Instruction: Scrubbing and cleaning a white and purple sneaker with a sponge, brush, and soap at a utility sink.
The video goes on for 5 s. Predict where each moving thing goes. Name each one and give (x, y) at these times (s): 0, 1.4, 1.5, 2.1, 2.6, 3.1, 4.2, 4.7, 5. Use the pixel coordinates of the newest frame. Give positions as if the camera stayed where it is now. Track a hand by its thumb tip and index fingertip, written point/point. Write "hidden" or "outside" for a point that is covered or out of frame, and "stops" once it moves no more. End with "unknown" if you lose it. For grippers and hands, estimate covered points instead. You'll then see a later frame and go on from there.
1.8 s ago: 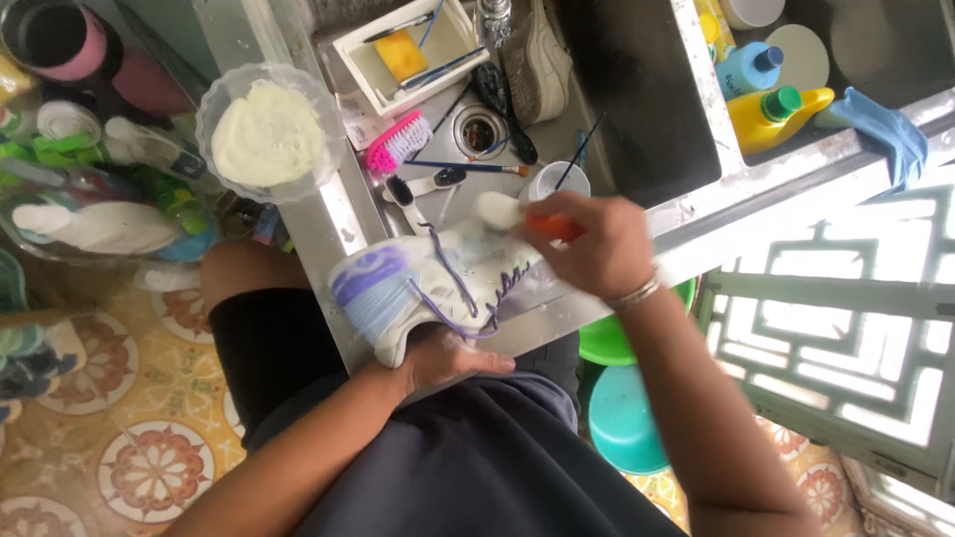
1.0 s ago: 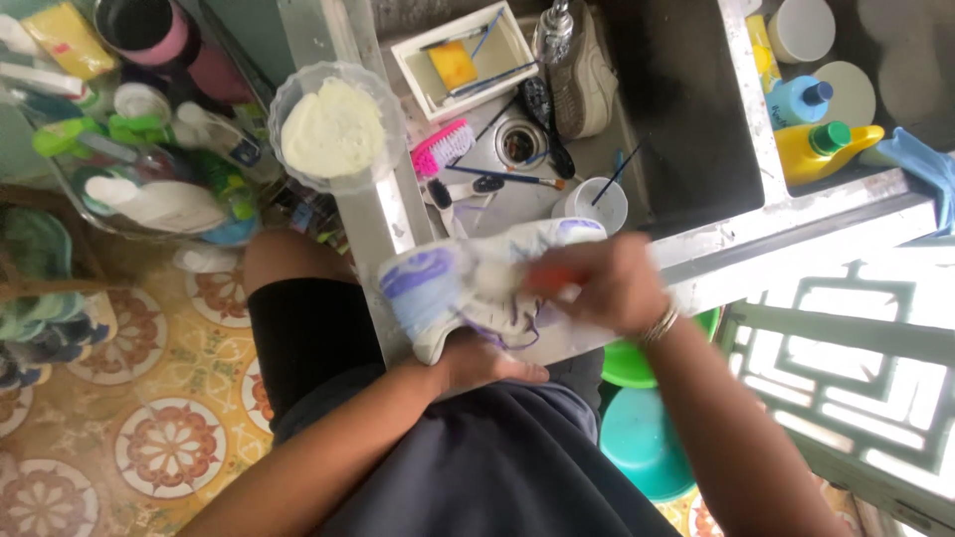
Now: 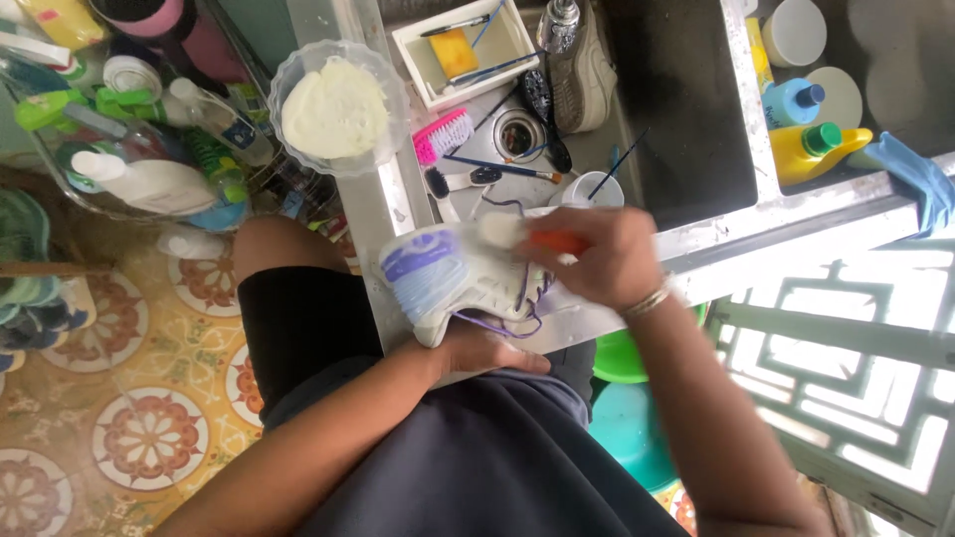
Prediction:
white and purple sneaker: (480, 272) (485, 261) (483, 262) (469, 251) (524, 257) (520, 263) (463, 282) (440, 279) (442, 279)
orange-handled scrub brush with white head: (537, 237) (536, 306) (573, 277) (579, 285) (548, 310) (565, 299) (647, 184) (620, 193) (607, 197)
left hand: (545, 370)/(541, 292) (539, 377)/(556, 324) (539, 365)/(536, 281) (475, 341)/(492, 329) (419, 247)/(539, 251) (435, 252)/(548, 254) (433, 256)/(463, 252) (408, 310)/(440, 276) (422, 293)/(454, 262)
right hand: (523, 250)/(532, 228) (545, 318)/(539, 303) (558, 284)/(570, 264) (564, 287)/(579, 270) (554, 320)/(551, 298) (548, 315)/(557, 287) (648, 200)/(653, 179) (570, 221)/(587, 204) (609, 196)/(618, 193)

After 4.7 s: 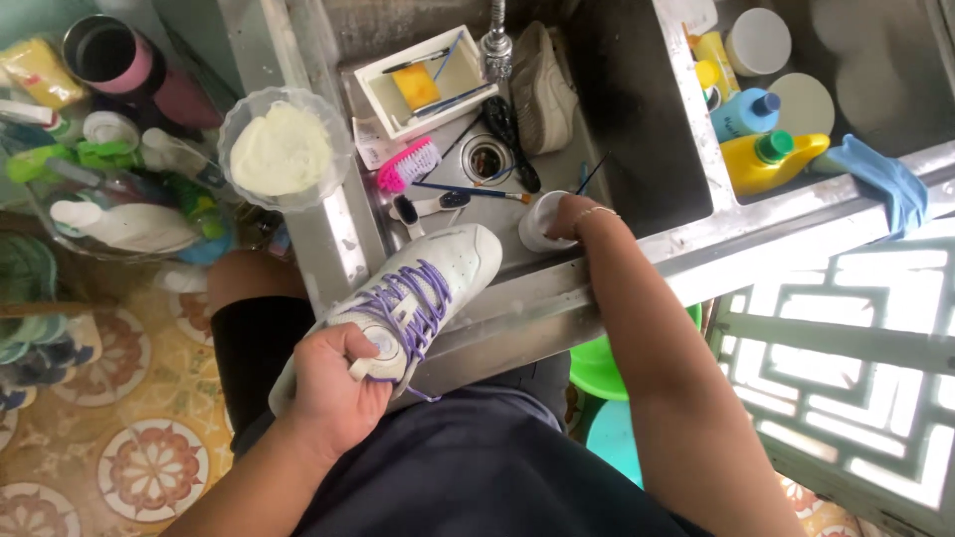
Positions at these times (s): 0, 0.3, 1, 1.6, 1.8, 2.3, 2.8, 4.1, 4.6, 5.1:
white and purple sneaker: (400, 309) (400, 309) (405, 301) (411, 301) (416, 309) (424, 298) (422, 291) (417, 283) (417, 281) (420, 303)
orange-handled scrub brush with white head: (587, 209) (577, 213) (566, 210) (430, 334) (465, 306) (454, 352) (432, 361) (444, 365) (451, 324) (508, 273)
left hand: (367, 342)/(402, 305) (379, 325)/(414, 291) (320, 256)/(421, 251) (300, 272)/(439, 258) (298, 268)/(451, 259) (287, 270)/(445, 258) (285, 266)/(442, 254) (264, 269)/(422, 245) (264, 279)/(421, 255) (270, 288)/(429, 272)
right hand: (548, 237)/(564, 219) (579, 212)/(588, 208) (572, 232)/(572, 205) (449, 344)/(430, 321) (449, 326)/(453, 305) (449, 372)/(447, 341) (444, 356)/(440, 345) (443, 388)/(443, 381) (466, 323)/(466, 316) (490, 290)/(494, 278)

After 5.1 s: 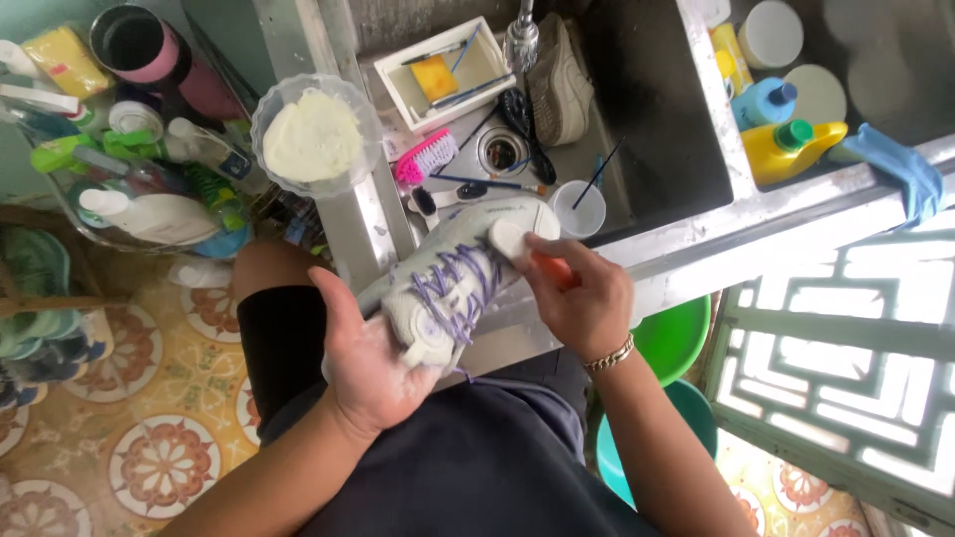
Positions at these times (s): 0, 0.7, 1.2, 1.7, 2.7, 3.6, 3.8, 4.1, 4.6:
white and purple sneaker: (452, 283) (448, 275) (448, 286) (433, 276) (436, 276) (446, 282) (446, 282) (446, 288) (423, 289)
orange-handled scrub brush with white head: (537, 257) (477, 305) (402, 154) (367, 136) (514, 269) (529, 257) (508, 283) (516, 277) (506, 293)
left hand: (309, 265)/(460, 254) (321, 267)/(448, 251) (366, 241)/(466, 236) (357, 242)/(459, 233) (322, 252)/(450, 244) (332, 261)/(462, 250) (329, 260)/(459, 248) (337, 269)/(453, 255) (389, 294)/(460, 282)
right hand: (519, 274)/(523, 261) (502, 300)/(503, 288) (403, 166)/(395, 139) (367, 139)/(375, 133) (507, 282)/(515, 261) (514, 268)/(523, 247) (510, 300)/(510, 280) (521, 294)/(518, 279) (498, 307)/(512, 290)

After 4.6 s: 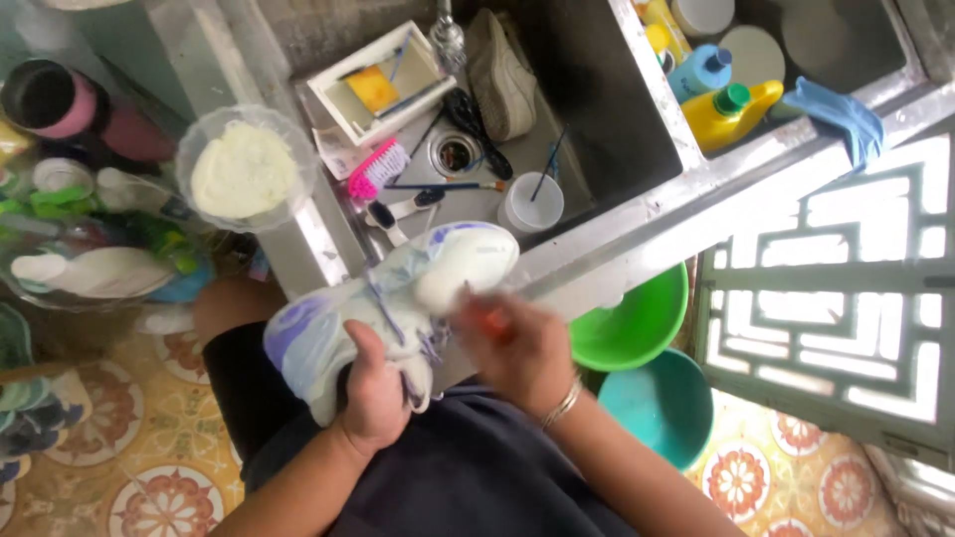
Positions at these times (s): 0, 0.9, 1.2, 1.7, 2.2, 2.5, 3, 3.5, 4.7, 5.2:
white and purple sneaker: (388, 313) (386, 317) (385, 315) (426, 307) (439, 293) (431, 267) (423, 258) (429, 262) (463, 255) (461, 257)
orange-handled scrub brush with white head: (470, 307) (480, 297) (485, 298) (565, 254) (531, 286) (510, 274) (476, 268) (509, 240) (466, 298) (470, 291)
left hand: (352, 325)/(427, 299) (383, 361)/(411, 308) (365, 341)/(403, 300) (299, 306)/(390, 269) (279, 293)/(405, 266) (275, 244)/(419, 232) (282, 189)/(399, 181) (293, 182)/(442, 196) (337, 187)/(468, 193) (350, 194)/(477, 197)
right hand: (463, 323)/(476, 303) (475, 302)/(485, 298) (487, 316)/(488, 295) (552, 252)/(570, 248) (528, 292)/(548, 290) (512, 279)/(518, 269) (472, 277)/(488, 279) (514, 248)/(525, 256) (475, 308)/(463, 283) (477, 291)/(473, 296)

